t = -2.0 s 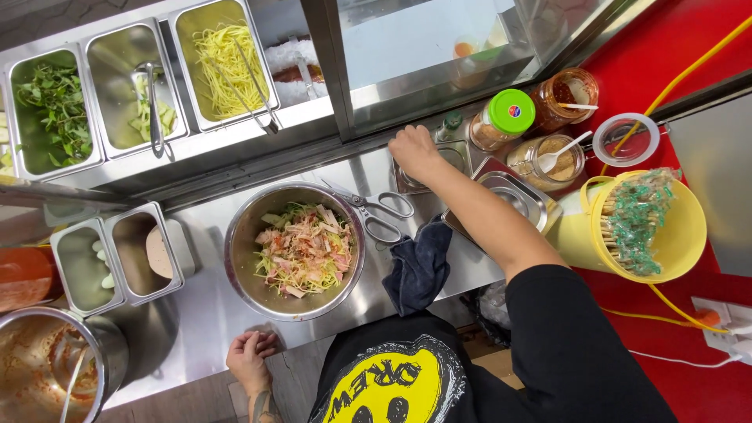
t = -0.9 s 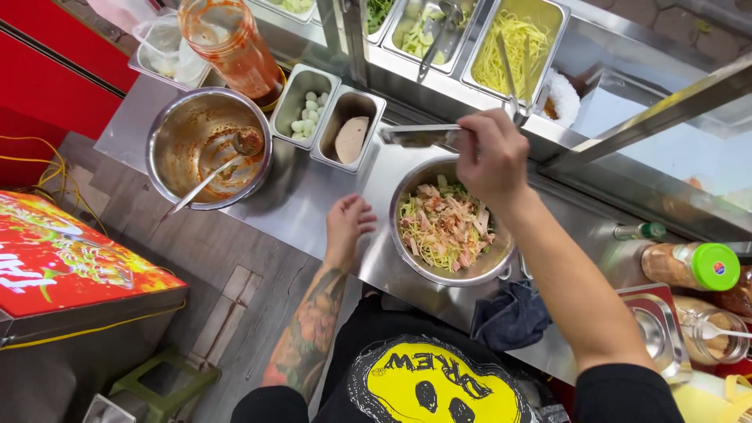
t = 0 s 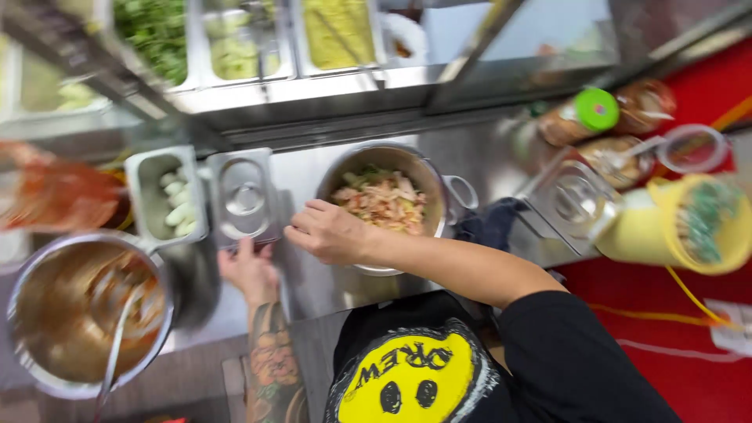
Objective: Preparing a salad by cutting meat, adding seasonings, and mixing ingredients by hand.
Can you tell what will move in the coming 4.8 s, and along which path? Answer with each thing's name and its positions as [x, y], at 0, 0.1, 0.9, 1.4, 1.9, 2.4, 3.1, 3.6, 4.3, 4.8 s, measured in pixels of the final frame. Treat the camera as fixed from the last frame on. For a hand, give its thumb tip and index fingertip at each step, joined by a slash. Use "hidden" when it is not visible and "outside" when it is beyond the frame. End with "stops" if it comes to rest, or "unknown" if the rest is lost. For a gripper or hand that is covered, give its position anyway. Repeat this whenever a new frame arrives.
clear jar of orange seasoning: [569, 121] [569, 121] [576, 116] [449, 235] [398, 295] [378, 298] [372, 285] [368, 287] [370, 282] [353, 284]
round green jar lid: [597, 109] [597, 109] [593, 101] [503, 223] [479, 155] [481, 160] stops
small white plastic spoon: hidden hidden hidden hidden [404, 290] [404, 290] [408, 289] [403, 282] [403, 276] [427, 228]
left hand: [244, 236]/[236, 235] [240, 231]/[233, 227] [366, 279]/[344, 268] [442, 246]/[441, 207] [363, 282]/[399, 257] [341, 305]/[356, 262] [341, 299]/[345, 258] [330, 305]/[340, 265] [330, 297]/[341, 259] [312, 303]/[325, 266]
right hand: [314, 237]/[305, 228] [346, 216]/[337, 206] [573, 123]/[602, 81] [494, 259]/[496, 189] [470, 190]/[467, 140] [466, 190]/[470, 184] [427, 298]/[426, 294] [423, 287]/[423, 282] [423, 277]/[422, 272] [451, 229]/[451, 228]

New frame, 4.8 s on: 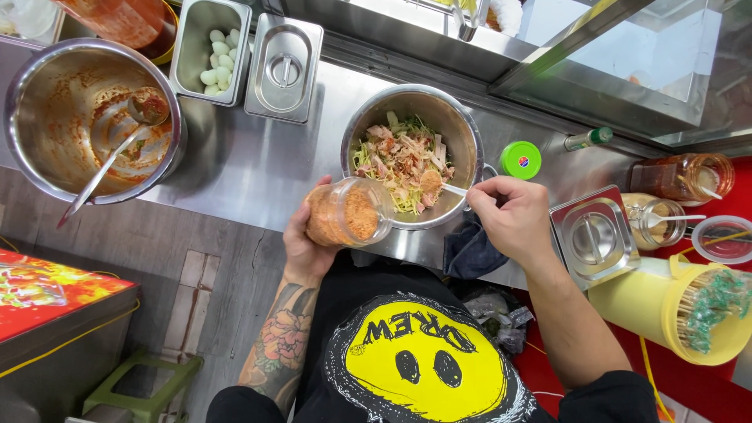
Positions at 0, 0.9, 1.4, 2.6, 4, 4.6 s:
clear jar of orange seasoning: [348, 213] [308, 231] [305, 230] [307, 229] [350, 220] [384, 227]
small white plastic spoon: [447, 187] [427, 168] [436, 128] [443, 165] [409, 200] [387, 228]
left hand: [305, 204]/[331, 179] [265, 227]/[292, 200] [263, 227]/[290, 200] [263, 227]/[291, 200] [304, 211]/[329, 192] [335, 212]/[370, 196]
right hand: [473, 193]/[472, 194] [448, 166]/[447, 168] [452, 132]/[450, 134] [461, 166]/[459, 169] [437, 212]/[438, 207] [509, 175]/[514, 132]

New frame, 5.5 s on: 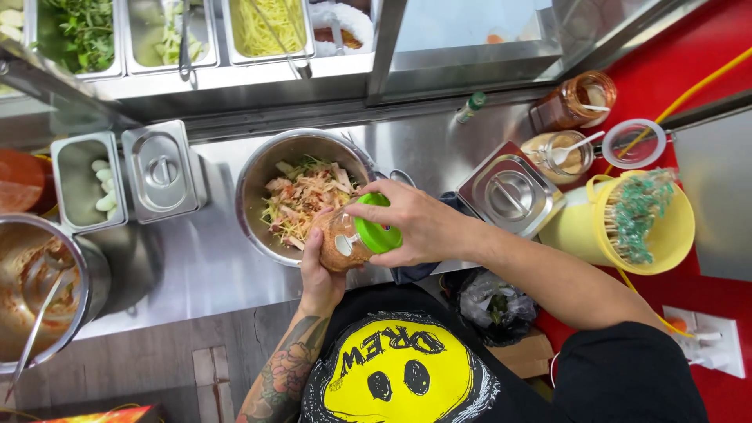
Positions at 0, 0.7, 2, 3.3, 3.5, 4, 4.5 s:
clear jar of orange seasoning: [345, 236] [491, 116] [526, 107] stops
round green jar lid: [377, 222] [549, 99] hidden hidden [546, 101] stops
left hand: [315, 229]/[333, 207] [465, 130]/[429, 96] outside outside [61, 251]/[47, 247] [303, 253]/[295, 244] [304, 274]/[294, 269]
right hand: [377, 262]/[347, 207] [524, 109]/[529, 71] [363, 233]/[369, 208] outside [153, 226]/[142, 208] [304, 225]/[293, 191] [316, 187]/[266, 178]

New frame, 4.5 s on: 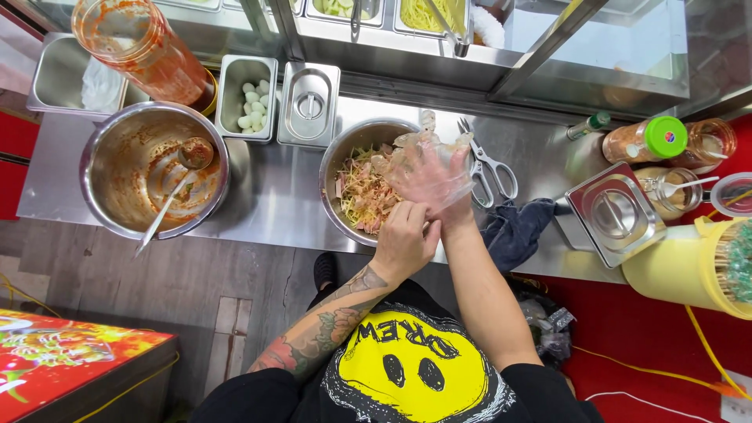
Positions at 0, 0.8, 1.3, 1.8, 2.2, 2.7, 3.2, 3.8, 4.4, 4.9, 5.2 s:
steel salad mixing bowl: [382, 182] [382, 182] [382, 182] [382, 182] [382, 182] [382, 182] [381, 199] [391, 185] [411, 203] stops
shredded meat and vegetable salad: [368, 188] [368, 188] [368, 188] [368, 188] [368, 188] [368, 188] [370, 199] [375, 190] [395, 207] [390, 212] [386, 217]
left hand: [434, 223]/[428, 215] [416, 232]/[420, 229] [492, 258]/[522, 233] [493, 235]/[497, 229] [495, 262]/[497, 262] [377, 237]/[375, 236] [335, 230]/[341, 225] [338, 215]/[343, 215] [355, 228]/[362, 226] stops
right hand: [467, 148]/[418, 131] [467, 152]/[422, 126] [482, 141]/[451, 110] [528, 174]/[507, 136] [555, 175]/[521, 132] [390, 161]/[390, 146] [366, 232]/[359, 178] [362, 218]/[346, 187] [381, 200]/[395, 176] [359, 214]/[356, 202] [366, 236]/[374, 195]

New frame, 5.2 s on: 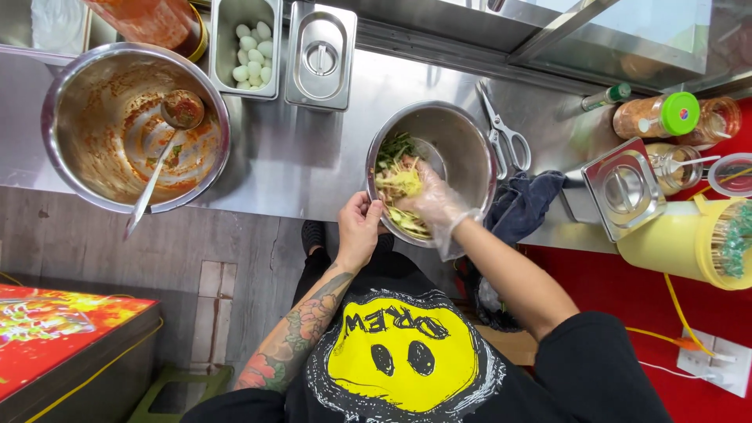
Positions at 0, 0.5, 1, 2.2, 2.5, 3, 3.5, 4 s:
shredded meat and vegetable salad: [399, 184] [413, 188] [411, 194] [409, 170] [412, 177] [415, 179] [410, 179] [400, 180]
right hand: [396, 208]/[401, 163] [400, 142]/[411, 137] [425, 219]/[411, 191] [420, 160]/[437, 129] [397, 203]/[383, 156] [440, 170]/[427, 143] [428, 186]/[433, 177] [401, 199]/[414, 153]

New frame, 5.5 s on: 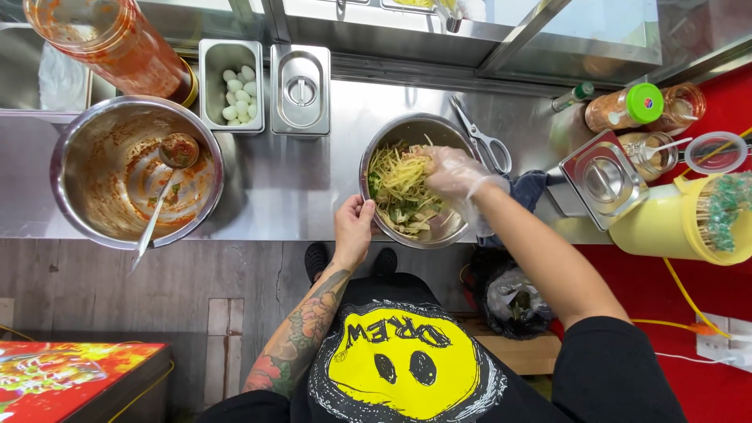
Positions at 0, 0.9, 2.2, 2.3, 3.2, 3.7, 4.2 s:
steel salad mixing bowl: [423, 180] [425, 183] [431, 186] [424, 185] [420, 191] [412, 181] [400, 186]
shredded meat and vegetable salad: [403, 186] [394, 191] [404, 188] [408, 190] [392, 192] [403, 182] [388, 198]
left hand: [370, 200]/[376, 201] [377, 206]/[381, 209] [376, 203]/[383, 205] [363, 197]/[376, 199] [339, 190]/[364, 194] [330, 188]/[357, 185] [320, 195]/[350, 193]
right hand: [433, 187]/[422, 150] [387, 193]/[395, 166] [398, 176]/[411, 158] [408, 171]/[424, 148] [377, 220]/[393, 169] [423, 178]/[422, 150] [376, 206]/[403, 176]

